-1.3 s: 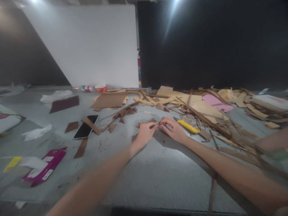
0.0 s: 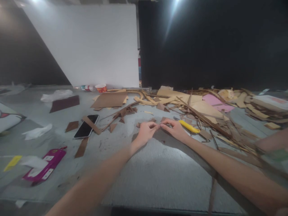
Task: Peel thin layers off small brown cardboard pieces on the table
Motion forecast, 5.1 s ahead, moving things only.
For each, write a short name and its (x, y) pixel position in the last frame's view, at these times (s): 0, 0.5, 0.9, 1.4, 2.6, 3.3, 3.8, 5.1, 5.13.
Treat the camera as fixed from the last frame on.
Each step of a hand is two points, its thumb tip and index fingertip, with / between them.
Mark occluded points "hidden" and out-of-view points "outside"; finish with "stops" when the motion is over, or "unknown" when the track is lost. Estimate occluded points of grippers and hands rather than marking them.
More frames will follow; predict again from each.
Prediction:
curved brown cardboard strip: (140, 124) (140, 124) (146, 124) (153, 123) (157, 126) (157, 125) (155, 124) (158, 125) (158, 125)
left hand: (162, 124)/(160, 130) (161, 123)/(158, 130) (152, 122)/(152, 120) (153, 125)/(155, 122) (159, 128)/(162, 124) (157, 127)/(161, 122) (158, 126)/(160, 122) (159, 128)/(162, 124) (159, 128)/(163, 124)
right hand: (161, 125)/(161, 128) (161, 125)/(161, 127) (164, 119)/(164, 123) (163, 121)/(163, 123) (163, 121)/(162, 122) (163, 123)/(161, 123) (163, 123)/(162, 120) (162, 123)/(161, 126) (162, 123)/(161, 126)

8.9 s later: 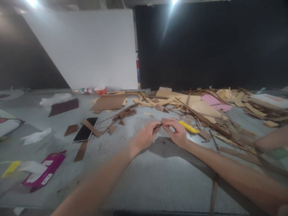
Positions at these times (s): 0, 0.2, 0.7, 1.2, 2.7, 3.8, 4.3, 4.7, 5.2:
curved brown cardboard strip: (158, 126) (158, 126) (158, 126) (158, 126) (158, 126) (158, 125) (143, 122) stops
small brown cardboard triangle: (121, 123) (121, 123) (121, 123) (121, 123) (121, 123) (121, 123) (121, 123) (133, 122) (147, 120)
left hand: (159, 129)/(161, 124) (159, 130)/(162, 124) (159, 129)/(161, 124) (160, 131)/(159, 123) (160, 130)/(162, 124) (158, 129)/(161, 122) (148, 128)/(153, 116) (126, 120)/(126, 115) (150, 120)/(149, 117)
right hand: (164, 126)/(162, 126) (164, 128)/(163, 128) (165, 128)/(163, 128) (164, 128)/(162, 126) (164, 125)/(164, 125) (163, 126)/(162, 127) (161, 126)/(160, 130) (161, 128)/(159, 131) (160, 126)/(158, 126)

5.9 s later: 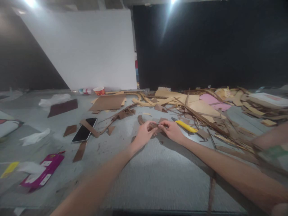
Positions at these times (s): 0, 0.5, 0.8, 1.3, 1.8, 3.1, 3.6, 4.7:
small brown cardboard triangle: (153, 126) (116, 122) stops
small brown cardboard piece: hidden (126, 115) (156, 127) (153, 126) (155, 129) (156, 127) (156, 126) (158, 127)
left hand: (159, 127)/(156, 125) (135, 119)/(137, 113) (159, 126)/(158, 128) (156, 123)/(155, 126) (156, 122)/(156, 129) (158, 125)/(156, 131) (159, 125)/(156, 131) (154, 135)/(159, 133)
right hand: (158, 125)/(158, 128) (159, 122)/(159, 124) (158, 125)/(159, 122) (156, 129)/(156, 128) (158, 126)/(159, 123) (157, 126)/(158, 126) (158, 125)/(161, 131) (157, 125)/(161, 129)

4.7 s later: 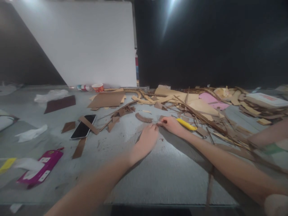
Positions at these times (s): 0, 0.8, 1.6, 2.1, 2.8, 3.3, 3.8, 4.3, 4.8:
right hand: (157, 123)/(161, 126) (165, 119)/(162, 118) (162, 124)/(160, 124) stops

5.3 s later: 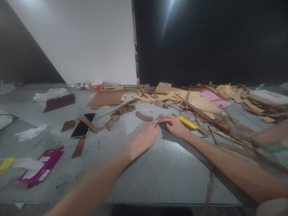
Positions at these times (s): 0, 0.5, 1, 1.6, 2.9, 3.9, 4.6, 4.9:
right hand: (167, 124)/(159, 125) (167, 124)/(158, 125) (166, 126)/(159, 128) (165, 126)/(160, 128) (160, 126)/(160, 127) (160, 123)/(161, 125) (161, 125)/(165, 132) (160, 127)/(165, 133)

